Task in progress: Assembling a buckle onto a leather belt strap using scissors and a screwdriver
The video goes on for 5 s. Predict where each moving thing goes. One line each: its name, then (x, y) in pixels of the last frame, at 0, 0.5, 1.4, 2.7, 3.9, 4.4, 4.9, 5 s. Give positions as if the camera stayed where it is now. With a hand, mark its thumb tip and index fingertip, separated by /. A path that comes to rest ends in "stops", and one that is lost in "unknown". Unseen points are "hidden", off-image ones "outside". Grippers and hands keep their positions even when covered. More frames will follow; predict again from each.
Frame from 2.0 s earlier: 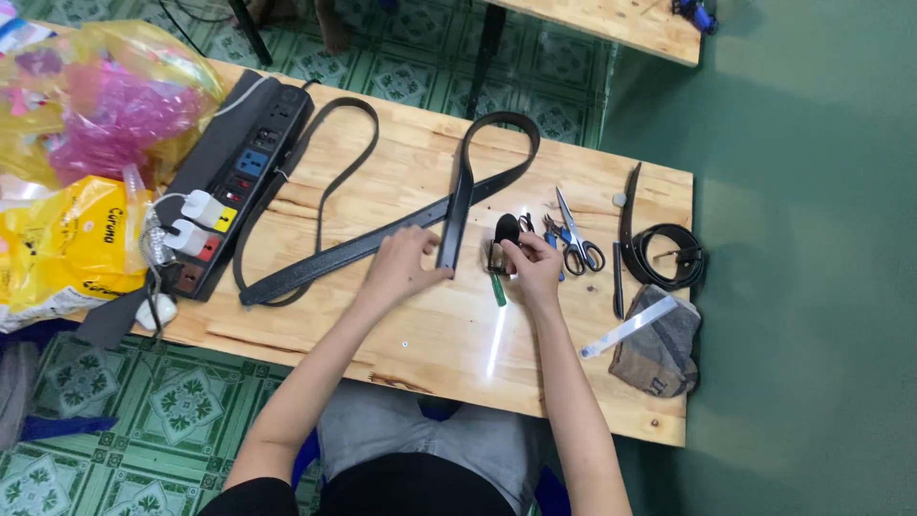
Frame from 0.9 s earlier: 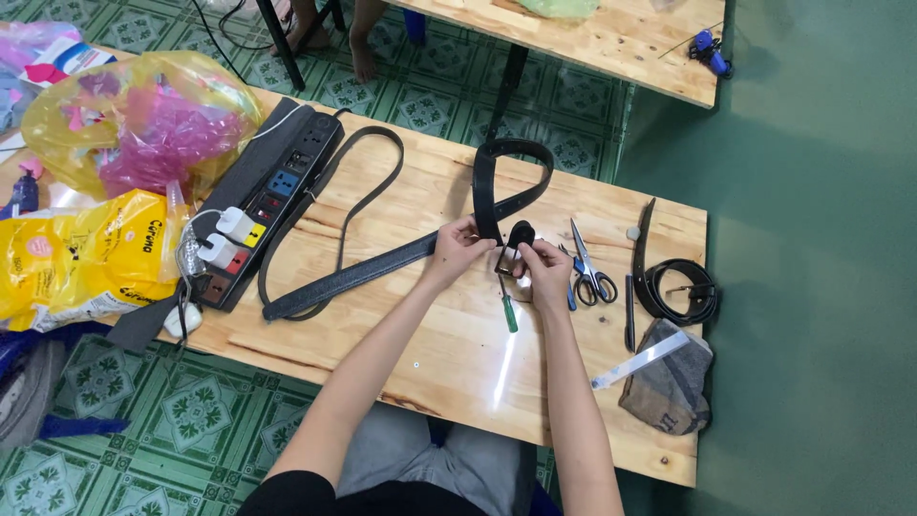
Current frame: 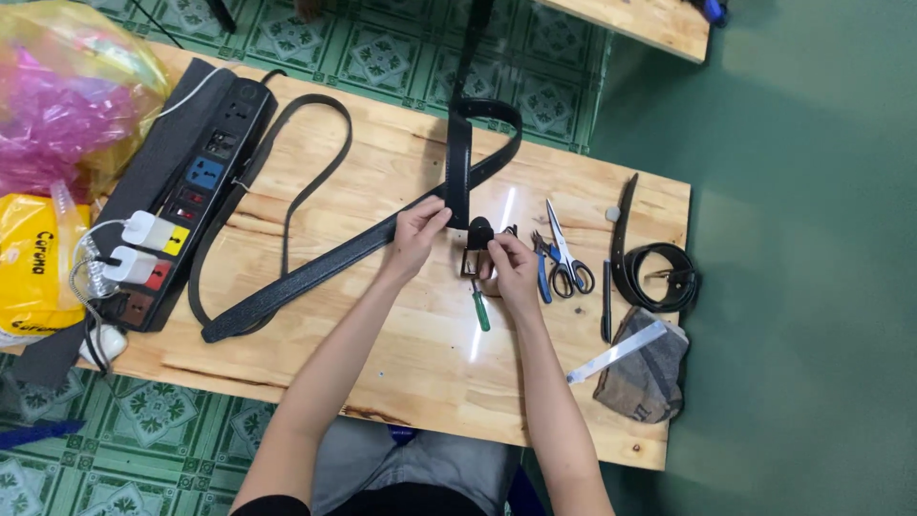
wide black leather belt strap: (457, 186) (460, 184) (437, 193) (456, 181) (437, 193) (431, 196) (431, 202) (427, 208)
metal belt buckle with black tab: (476, 249) (474, 250) (452, 261) (467, 259) (487, 246) (488, 249) (470, 261) (464, 258)
left hand: (445, 211)/(452, 211) (454, 214)/(461, 208) (433, 215)/(452, 176) (457, 224)/(455, 206) (440, 210)/(438, 193) (421, 222)/(439, 199) (435, 277)/(463, 234) (432, 295)/(449, 260)
right hand: (492, 241)/(481, 239) (489, 245)/(481, 240) (451, 267)/(451, 265) (480, 246)/(476, 239) (507, 243)/(504, 239) (506, 242)/(505, 236) (485, 244)/(486, 234) (473, 246)/(471, 237)

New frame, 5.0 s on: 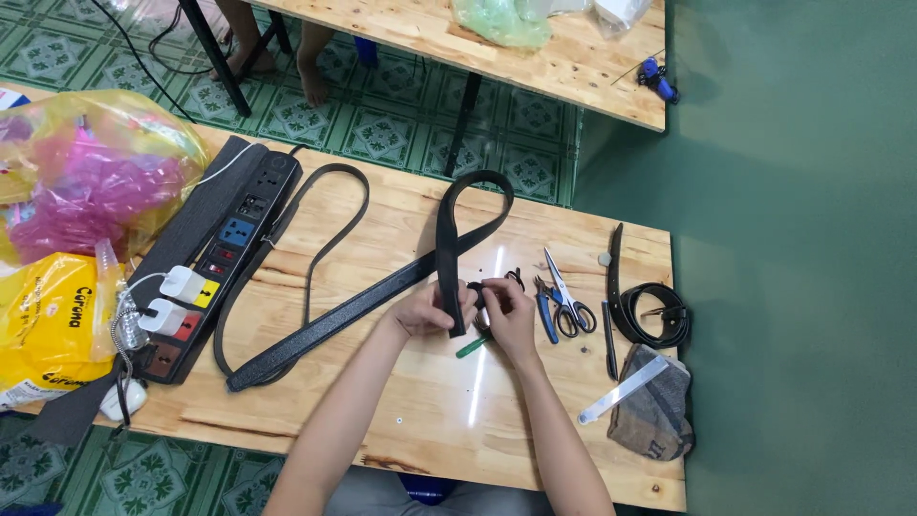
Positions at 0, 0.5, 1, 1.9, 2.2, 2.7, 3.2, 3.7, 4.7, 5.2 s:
wide black leather belt strap: (446, 254) (433, 253) (441, 248) (423, 236) (441, 240) (447, 240) (450, 240) (447, 244) (452, 243) (456, 242)
metal belt buckle with black tab: (479, 300) (479, 308) (488, 320) stops
black-handled scissors: (566, 301) (566, 301) (566, 294) (501, 291) (517, 285) (521, 285) (522, 288) (524, 288) (528, 290) (535, 291)
left hand: (452, 333)/(467, 299) (486, 284)/(484, 272) (477, 273)/(479, 261) (480, 252)/(470, 233) (518, 247)/(511, 226) (524, 252)/(520, 238) (527, 252)/(525, 244) (528, 259)/(526, 251) (532, 261)/(530, 258) (534, 272)/(534, 264)
right hand: (485, 288)/(483, 281) (484, 294)/(485, 298) (577, 310)/(581, 305) (480, 308)/(496, 299) (489, 305)/(497, 300) (498, 305)/(500, 307) (498, 310)/(502, 314) (498, 303)/(505, 317) (501, 304)/(510, 322) (507, 302)/(516, 314)

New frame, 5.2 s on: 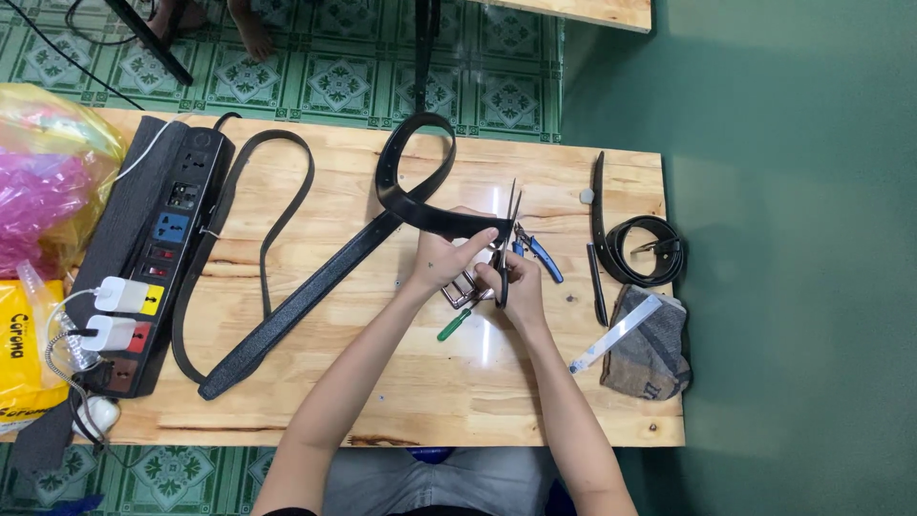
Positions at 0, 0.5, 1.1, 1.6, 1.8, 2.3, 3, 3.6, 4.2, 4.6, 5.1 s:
left hand: (496, 230)/(494, 221) (484, 215)/(482, 208) (492, 221)/(487, 217) (488, 218)/(482, 216) (486, 218)/(483, 215) (488, 218)/(484, 212) (494, 224)/(490, 222) (489, 220)/(485, 215) (495, 222)/(490, 220) (491, 227)/(489, 217) (495, 233)/(492, 229)

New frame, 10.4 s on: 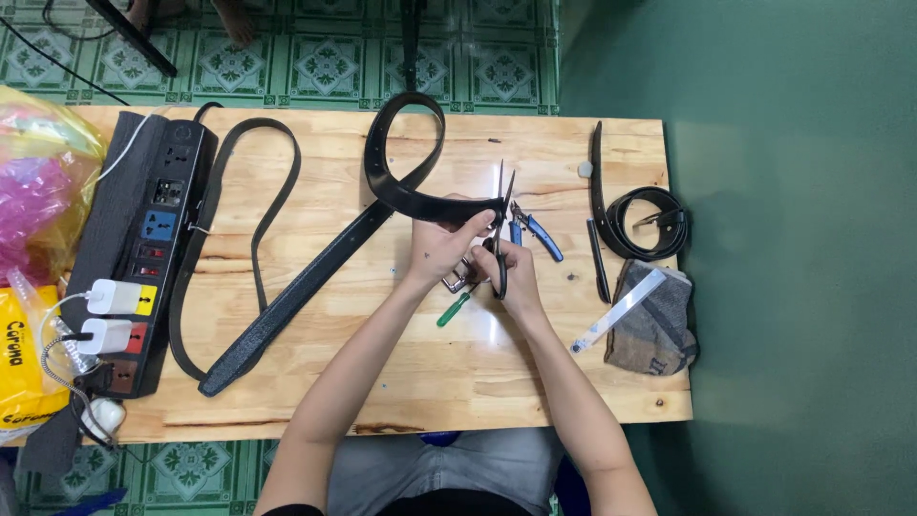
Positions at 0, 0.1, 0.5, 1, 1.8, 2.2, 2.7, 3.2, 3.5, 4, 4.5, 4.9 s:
wide black leather belt strap: (394, 196) (392, 196) (393, 195) (393, 195) (370, 212) (374, 199) (366, 189) (372, 191) stops
metal belt buckle with black tab: (457, 275) (457, 275) (457, 275) (457, 275) (457, 275) (457, 275) (457, 275) (457, 275) (457, 275) (457, 275) (446, 268) (460, 253)
black-handled scissors: (500, 234) (497, 232) (495, 231) (503, 234) (494, 206) (524, 200) (530, 201) (545, 188) (536, 191) stops
left hand: (494, 210)/(488, 211) (492, 209)/(488, 211) (487, 210)/(483, 209) (481, 205)/(479, 202) (402, 207)/(393, 195) (401, 211)/(396, 206) (389, 203)/(380, 200) (390, 204)/(380, 190) (391, 204)/(378, 194) (402, 208)/(387, 196) (406, 208)/(388, 193) (420, 217)/(402, 191)
right hand: (472, 247)/(478, 264) (470, 248)/(479, 268) (468, 250)/(480, 282) (470, 246)/(475, 270) (500, 235)/(521, 221) (532, 219)/(537, 216) (534, 222)/(538, 211) (542, 215)/(553, 209) (535, 213)/(542, 209) (502, 223)/(499, 228) (422, 281)/(433, 257) (442, 261)/(451, 238)

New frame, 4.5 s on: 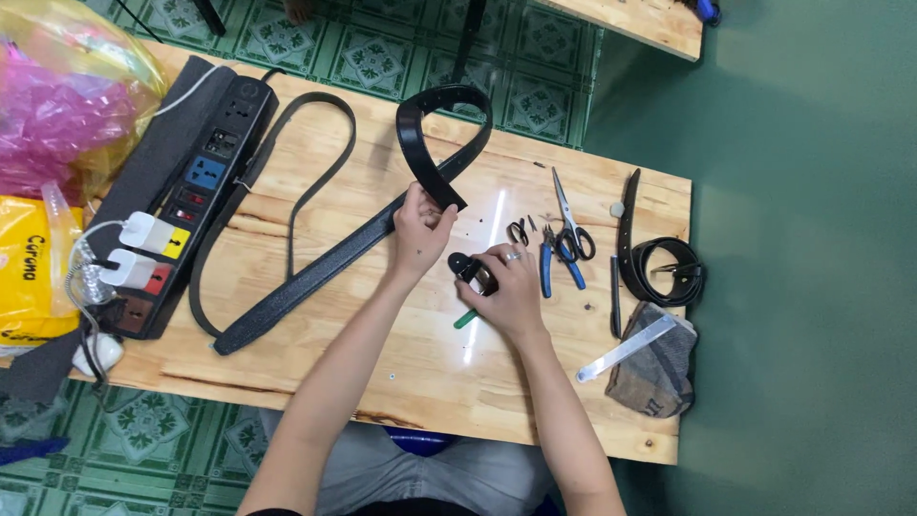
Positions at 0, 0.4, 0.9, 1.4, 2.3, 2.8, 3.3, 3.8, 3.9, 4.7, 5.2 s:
wide black leather belt strap: (433, 182) (429, 182) (447, 174) (458, 166) stops
metal belt buckle with black tab: (473, 274) (489, 262) (517, 251) (505, 249) (487, 243) (474, 243) stops
left hand: (451, 208)/(438, 190) (464, 220)/(453, 191) (476, 234)/(491, 233) (491, 238)/(499, 250) (482, 228)/(483, 222) (475, 230)/(483, 224) (477, 230)/(486, 223) (477, 231)/(484, 224) (477, 230)/(486, 223) (477, 231)/(485, 225) (470, 222)/(483, 224)
right hand: (458, 280)/(473, 259) (481, 264)/(496, 244) (513, 249)/(535, 235) (496, 253)/(524, 234) (490, 257)/(512, 237) (608, 264)/(591, 271) (589, 261)/(578, 269) (574, 264)/(568, 261) (574, 263)/(566, 260) (563, 271)/(563, 265) (563, 263)/(564, 261)

